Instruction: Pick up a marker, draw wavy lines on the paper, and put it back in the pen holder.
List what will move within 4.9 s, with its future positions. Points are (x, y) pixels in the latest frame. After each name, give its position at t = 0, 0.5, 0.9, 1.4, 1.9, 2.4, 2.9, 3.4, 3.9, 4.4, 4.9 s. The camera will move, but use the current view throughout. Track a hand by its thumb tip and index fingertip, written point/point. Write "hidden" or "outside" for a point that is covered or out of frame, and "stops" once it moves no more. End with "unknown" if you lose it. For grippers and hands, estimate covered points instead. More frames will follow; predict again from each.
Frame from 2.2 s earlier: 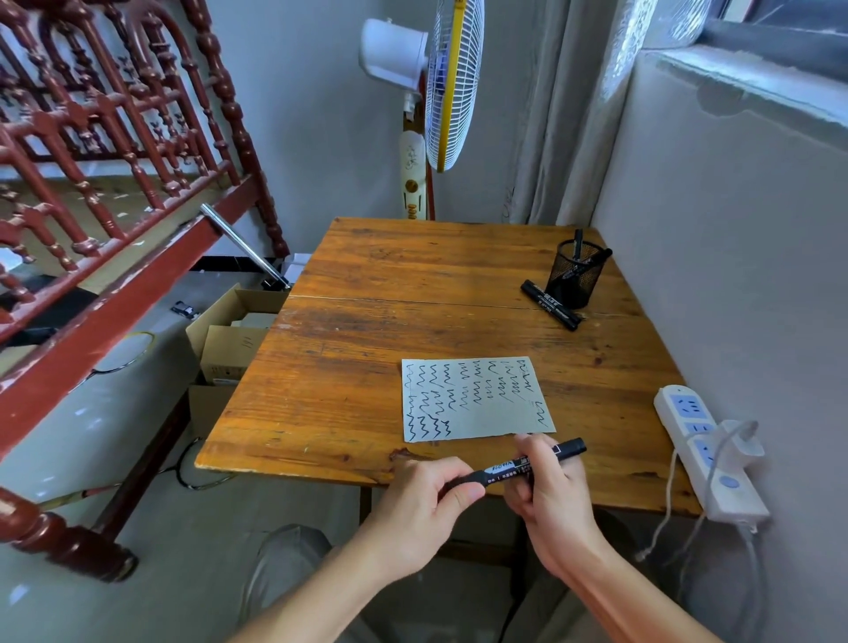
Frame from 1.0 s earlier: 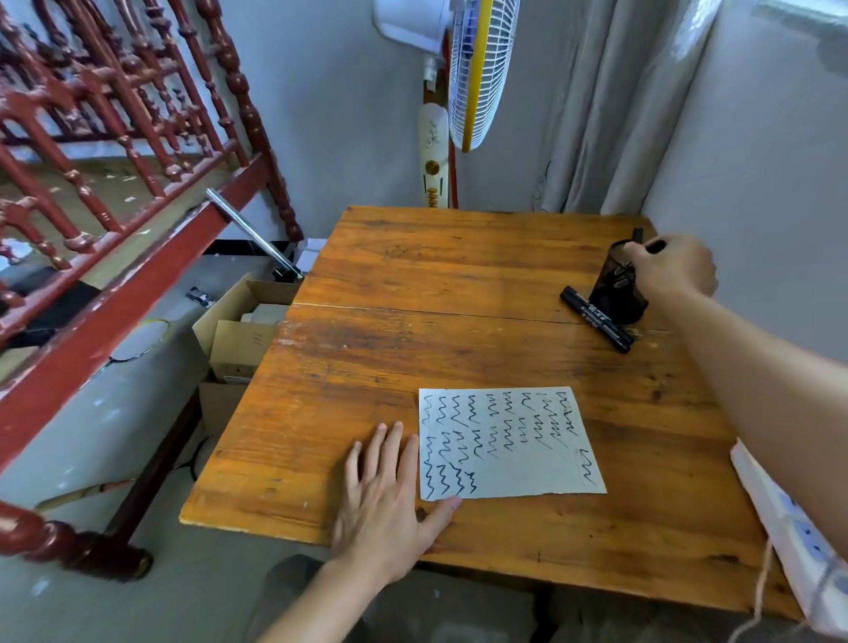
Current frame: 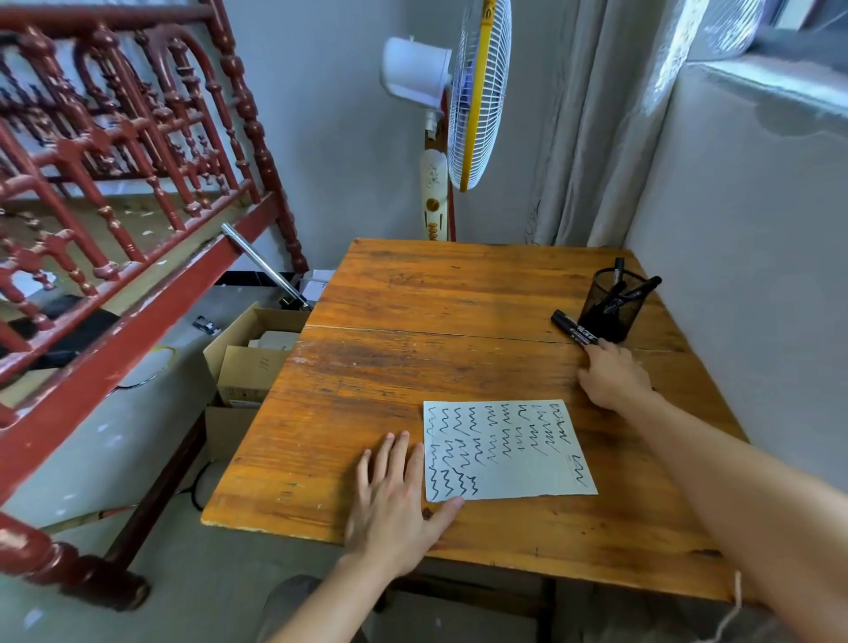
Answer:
black marker: (580, 337) (568, 350) (537, 510) (585, 582) (570, 540) (621, 495) (534, 488) (537, 494) (562, 489) (576, 521) (579, 563)
black marker cap: (560, 321) (543, 337) (489, 514) (522, 596) (507, 550) (433, 514) (446, 512) (446, 513) (444, 512) (469, 533) (522, 587)
left hand: (463, 492)/(420, 433) (462, 492)/(417, 430) (493, 526)/(471, 469) (523, 611)/outside (516, 564)/(486, 562) (444, 522)/(436, 525) (454, 516)/(443, 503) (453, 515)/(441, 503) (451, 516)/(442, 497) (483, 546)/(484, 514) (534, 592)/(541, 602)
right hand: (585, 370)/(590, 346) (579, 353)/(579, 351) (550, 491)/(551, 513) (567, 531)/(589, 587) (566, 506)/(552, 525) (615, 478)/(600, 488) (518, 472)/(526, 487) (524, 482)/(536, 499) (553, 461)/(553, 488) (570, 482)/(567, 513) (558, 515)/(595, 571)

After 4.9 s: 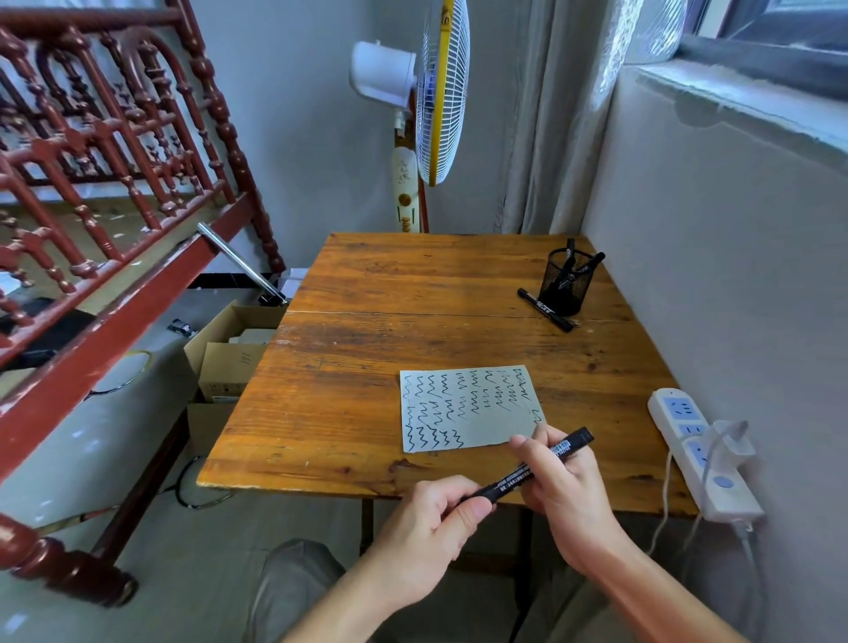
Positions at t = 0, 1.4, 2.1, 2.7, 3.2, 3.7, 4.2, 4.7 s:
black marker: (527, 471) (590, 242) (578, 266) hidden hidden hidden hidden hidden
black marker: (545, 310) (545, 310) (545, 310) (523, 308) (454, 423) (501, 460) (541, 451) (602, 396)
black marker cap: (484, 497) (565, 245) hidden hidden hidden hidden hidden hidden
black marker cap: (563, 325) (563, 325) (563, 325) (540, 324) (485, 453) (470, 477) (501, 472) (408, 449)
left hand: (492, 494)/(499, 506) (440, 447)/(404, 425) (439, 447)/(401, 424) (449, 450)/(412, 420) (464, 417)/(467, 411) (486, 483)/(480, 469) (512, 469)/(508, 491) (421, 450)/(414, 448)
right hand: (510, 435)/(539, 474) (601, 240)/(594, 242) (574, 270)/(580, 273) (533, 333)/(537, 337) (486, 472)/(489, 462) (537, 424)/(526, 440) (539, 419)/(544, 451) (607, 378)/(589, 389)

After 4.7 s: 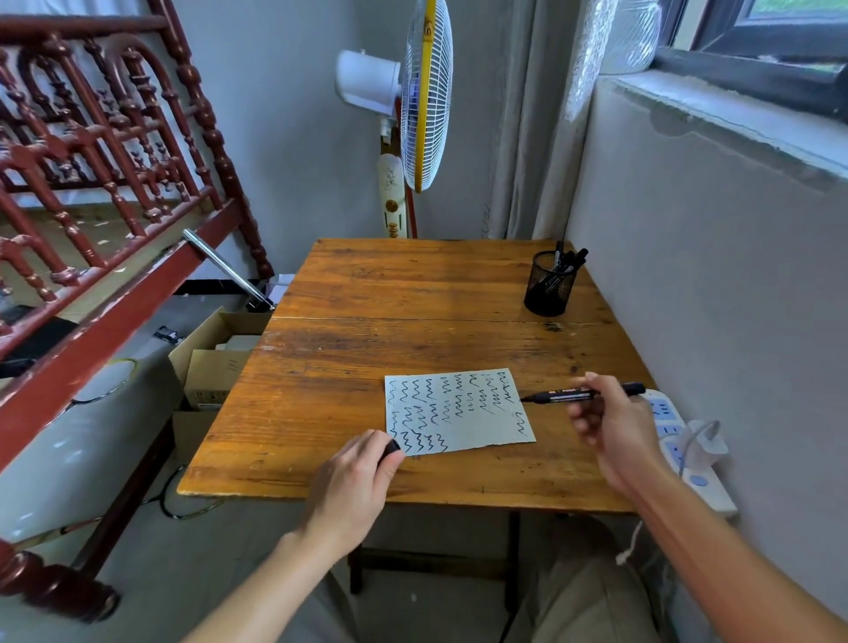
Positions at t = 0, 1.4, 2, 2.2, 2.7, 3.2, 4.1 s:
black marker: (580, 395) (495, 439) (506, 426) (499, 431) (505, 462) (503, 442) (559, 261)
black marker cap: (390, 451) (390, 452) (419, 451) (432, 458) (462, 485) (464, 460) hidden
left hand: (403, 451)/(397, 450) (402, 452)/(390, 445) (428, 459)/(428, 439) (443, 467)/(442, 447) (471, 486)/(479, 481) (454, 460)/(447, 444) (418, 450)/(382, 420)
right hand: (584, 377)/(568, 389) (483, 436)/(487, 442) (511, 394)/(501, 417) (501, 396)/(501, 428) (502, 427)/(520, 455) (504, 413)/(500, 423) (550, 258)/(552, 282)

